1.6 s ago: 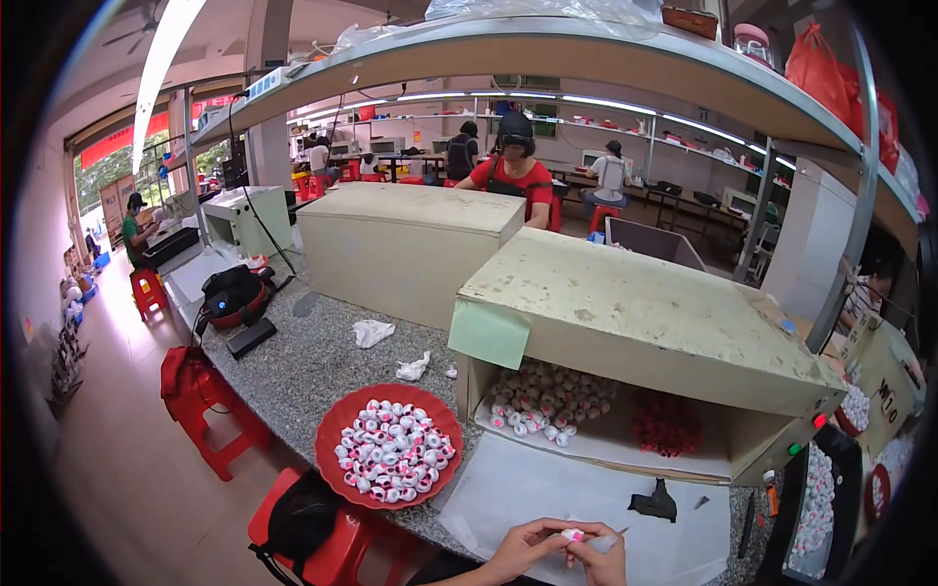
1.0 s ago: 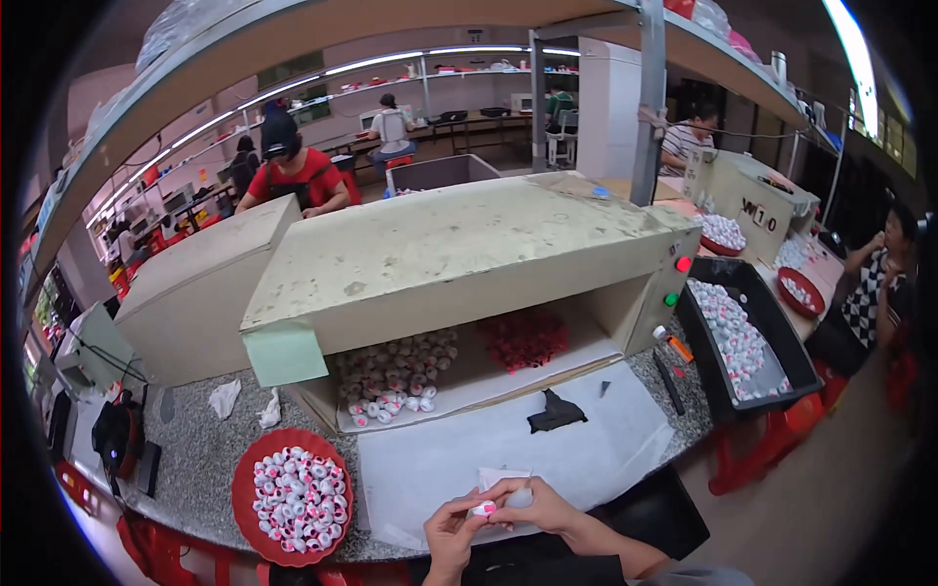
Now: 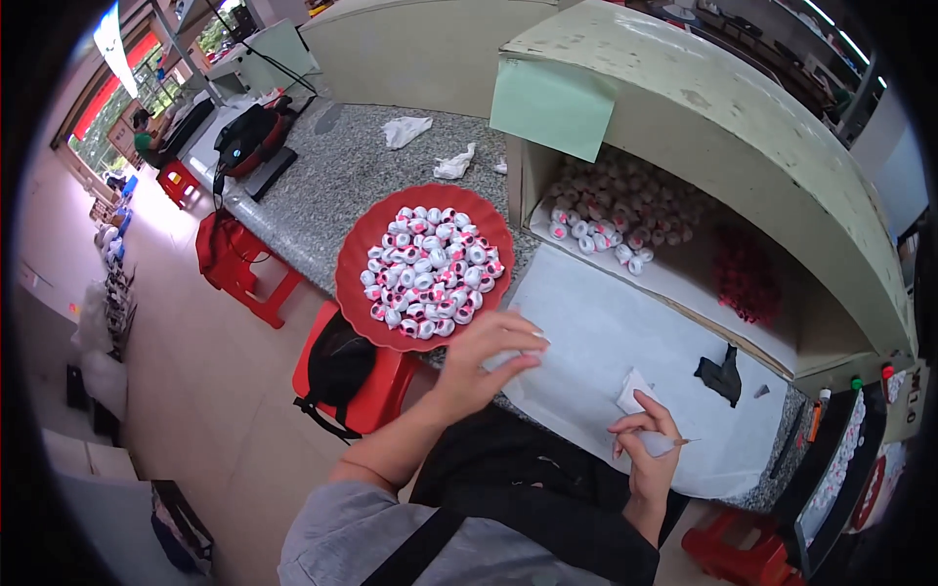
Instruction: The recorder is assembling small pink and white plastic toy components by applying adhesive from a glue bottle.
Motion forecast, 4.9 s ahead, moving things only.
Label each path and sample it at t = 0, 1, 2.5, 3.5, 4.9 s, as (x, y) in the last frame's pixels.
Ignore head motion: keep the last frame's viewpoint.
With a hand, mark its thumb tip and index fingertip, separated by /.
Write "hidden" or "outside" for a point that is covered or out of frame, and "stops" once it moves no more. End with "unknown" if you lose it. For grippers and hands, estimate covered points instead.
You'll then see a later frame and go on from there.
translucent glue bottle: (655, 442) (687, 452) hidden (687, 475) (689, 436)
black cloth scrap: (720, 377) (720, 377) (734, 403) (762, 368) (716, 407)
left hand: (531, 361)/(538, 343) (692, 254)/(706, 242) (717, 407)/(719, 412) (751, 373)/(751, 368) (668, 240)/(670, 236)
right hand: (622, 434)/(636, 395) (665, 443)/(682, 411) (722, 426)/(705, 422) (716, 444)/(703, 448) (687, 438)/(714, 401)

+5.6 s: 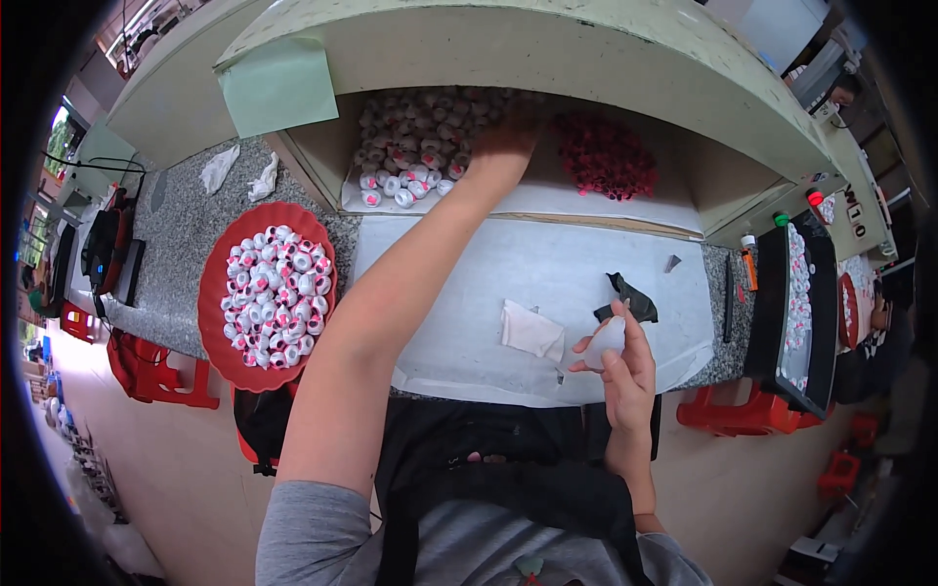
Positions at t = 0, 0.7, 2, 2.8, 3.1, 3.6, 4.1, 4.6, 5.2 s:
translucent glue bottle: (605, 341) (633, 356) (573, 397) (578, 401) (577, 401) (576, 402) (571, 406) (622, 291) (596, 195)
white and pink toy shell: hidden (503, 328) (501, 331) (501, 334) (505, 335) (508, 338) (505, 339) (461, 305) (441, 305)
left hand: (525, 135)/(536, 123) (502, 342)/(495, 311) (502, 350)/(491, 310) (501, 352)/(493, 313) (505, 354)/(497, 315) (510, 358)/(500, 320) (510, 359)/(506, 325) (467, 326)/(454, 288) (445, 319)/(429, 288)
right hand: (607, 349)/(612, 310) (626, 367)/(654, 340) (540, 420)/(595, 391) (545, 416)/(597, 395) (545, 418)/(597, 397) (542, 417)/(596, 397) (536, 422)/(585, 402) (607, 296)/(635, 282) (558, 159)/(558, 141)

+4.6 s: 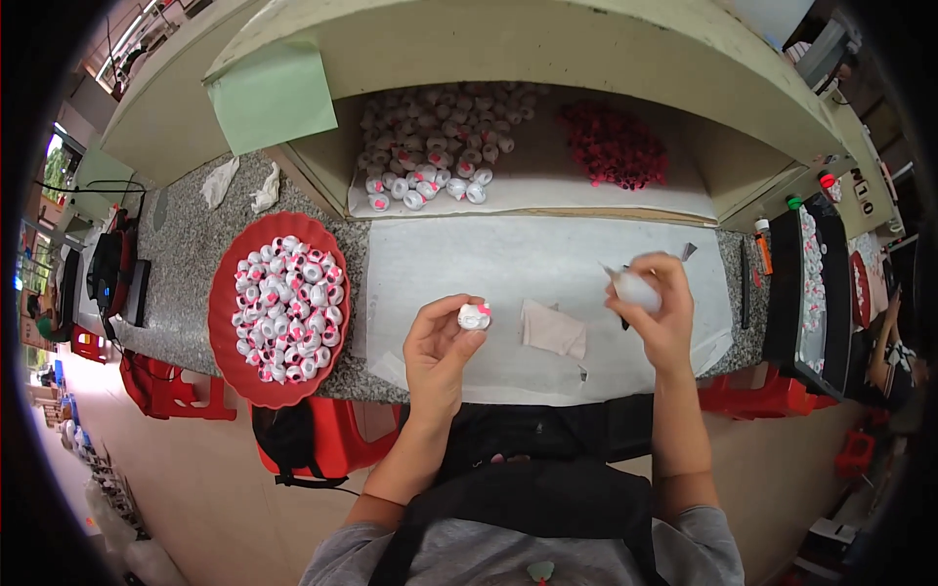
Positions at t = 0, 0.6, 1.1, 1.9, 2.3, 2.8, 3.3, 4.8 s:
translucent glue bottle: (635, 292) (601, 192) (581, 146) (600, 281) (571, 344) (568, 356) (563, 358) (546, 346)
white and pink toy shell: (473, 316) (453, 317) (468, 322) (478, 321) (504, 338) (501, 342) (517, 355) (498, 340)
small pink and black insert: hidden hidden hidden (545, 287) (511, 351) (508, 352) (518, 365) hidden
left hand: (481, 337)/(465, 300) (458, 331)/(440, 300) (475, 340)/(460, 305) (485, 339)/(470, 305) (500, 354)/(500, 329) (498, 356)/(491, 322) (507, 369)/(507, 341) (495, 351)/(493, 329)
right hand: (620, 297)/(647, 282) (559, 157)/(558, 138) (574, 153)/(571, 143) (558, 290)/(563, 282) (527, 351)/(530, 343) (526, 361)/(538, 330) (517, 372)/(518, 338) (512, 353)/(501, 323)

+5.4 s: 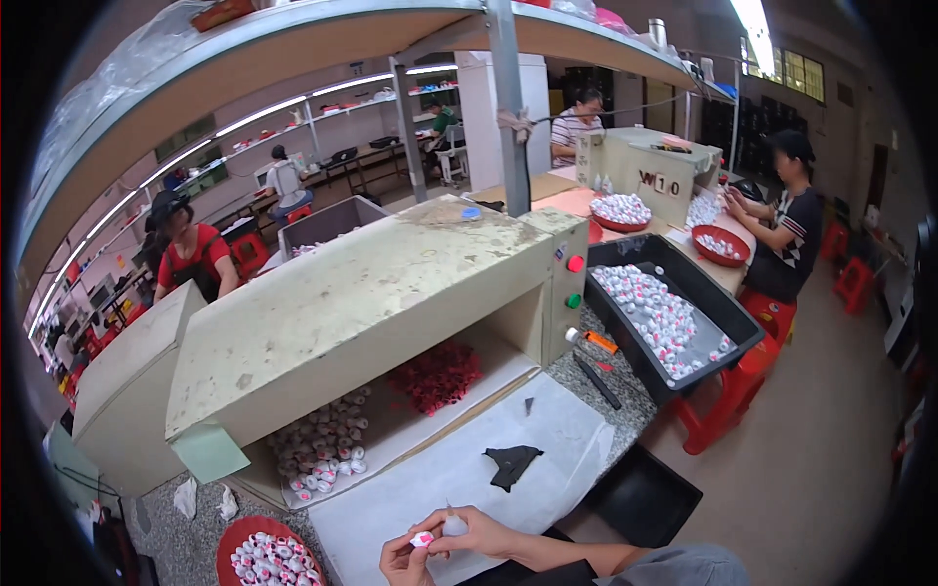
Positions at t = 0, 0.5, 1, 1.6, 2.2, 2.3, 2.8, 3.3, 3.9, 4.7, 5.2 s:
translucent glue bottle: (454, 526) (450, 522) (444, 527) (436, 520) (454, 527) (471, 519) (487, 511) (508, 515) (501, 515) (496, 503) (492, 497)
white and pink toy shell: (422, 539) (421, 539) (417, 543) (413, 534) (348, 568) hidden hidden hidden hidden hidden hidden
white and pink toy shell: hidden hidden hidden hidden hidden hidden hidden hidden hidden (382, 427) (421, 526)
left hand: (422, 543)/(416, 536) (422, 545)/(416, 536) (418, 551)/(410, 540) (410, 543)/(401, 529) (358, 572)/(339, 562) outside/(296, 578) (382, 457)/(380, 438) (372, 352)/(366, 342) (366, 387)/(362, 384) (382, 433)/(380, 415) (427, 537)/(417, 519)
right hand: (431, 549)/(415, 533) (428, 543)/(414, 532) (424, 548)/(411, 538) (418, 542)/(405, 525) (428, 542)/(414, 511) (451, 536)/(438, 515) (467, 526)/(457, 515) (487, 532)/(478, 522) (481, 529)/(472, 519) (499, 515)/(487, 487) (493, 508)/(483, 483)

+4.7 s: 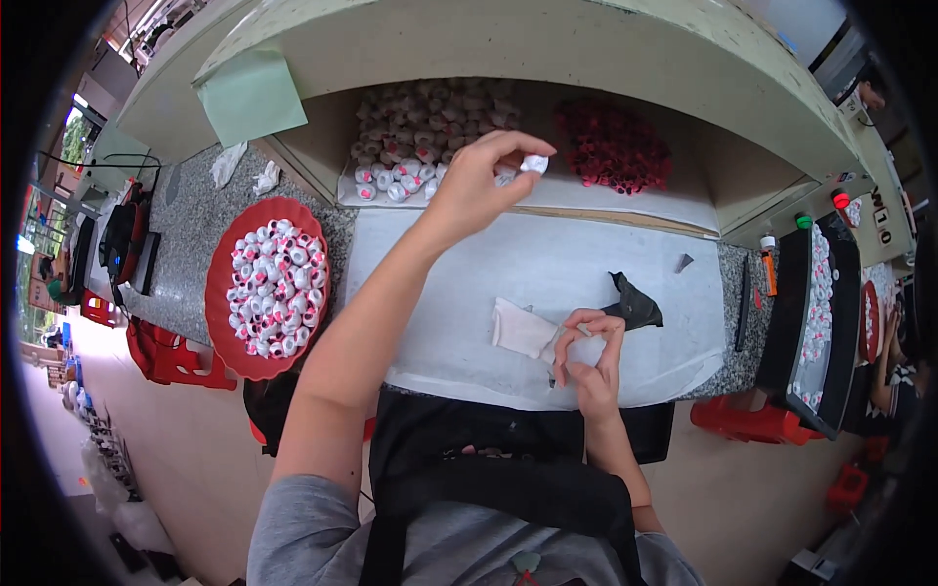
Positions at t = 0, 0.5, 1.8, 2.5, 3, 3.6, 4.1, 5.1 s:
translucent glue bottle: (585, 350) (600, 354) (543, 407) (546, 415) (555, 415) (546, 421) (550, 415) (576, 141)
white and pink toy shell: (535, 164) (492, 322) (487, 333) (490, 337) (492, 340) (498, 348) (496, 340) (435, 309)
left hand: (530, 172)/(544, 148) (488, 342)/(493, 309) (487, 353)/(482, 313) unknown
right hand: (576, 366)/(592, 324) (590, 367)/(604, 329) (509, 429)/(568, 401) (511, 435)/(569, 410) (515, 428)/(573, 412) (511, 438)/(570, 416) (512, 431)/(567, 410) (560, 150)/(569, 134)

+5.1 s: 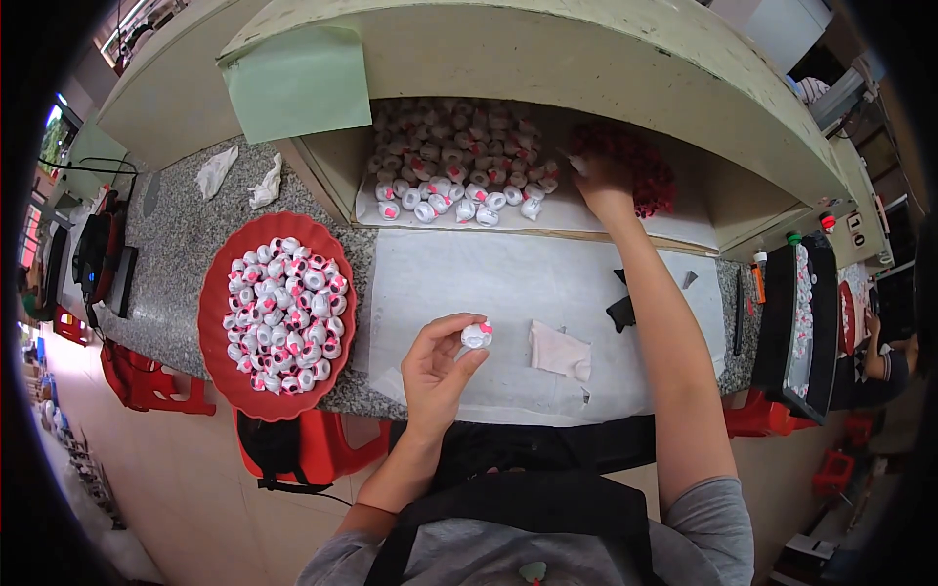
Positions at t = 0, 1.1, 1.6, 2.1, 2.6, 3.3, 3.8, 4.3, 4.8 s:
translucent glue bottle: (585, 164) (595, 365) (580, 381) (587, 387) (590, 387) (588, 387) (576, 351) (554, 386) (614, 371)
white and pink toy shell: (476, 335) (530, 360) (533, 372) (541, 383) (540, 377) (539, 376) (494, 330) (510, 346) (536, 353)
small pink and black insert: hidden (534, 370) (538, 382) hidden hidden (543, 386) (504, 337) (523, 351) (542, 364)
folded white tissue: (560, 352) (560, 352) (560, 352) (560, 352) (560, 352) (560, 352) (548, 346) (525, 341) (573, 348)
left hand: (483, 354)/(467, 318) (529, 376)/(529, 348) (523, 388)/(525, 358) (529, 397)/(532, 372) (530, 393)/(535, 363) (531, 390)/(532, 364) (484, 341)/(483, 317) (513, 358)/(502, 337) (529, 365)/(525, 343)
right hand: (570, 172)/(578, 157) (549, 367)/(557, 361) (532, 391)/(534, 355) (538, 400)/(541, 369) (542, 393)/(541, 358) (544, 391)/(538, 360) (566, 346)/(570, 331) (535, 357)/(535, 351) (578, 373)/(580, 335)

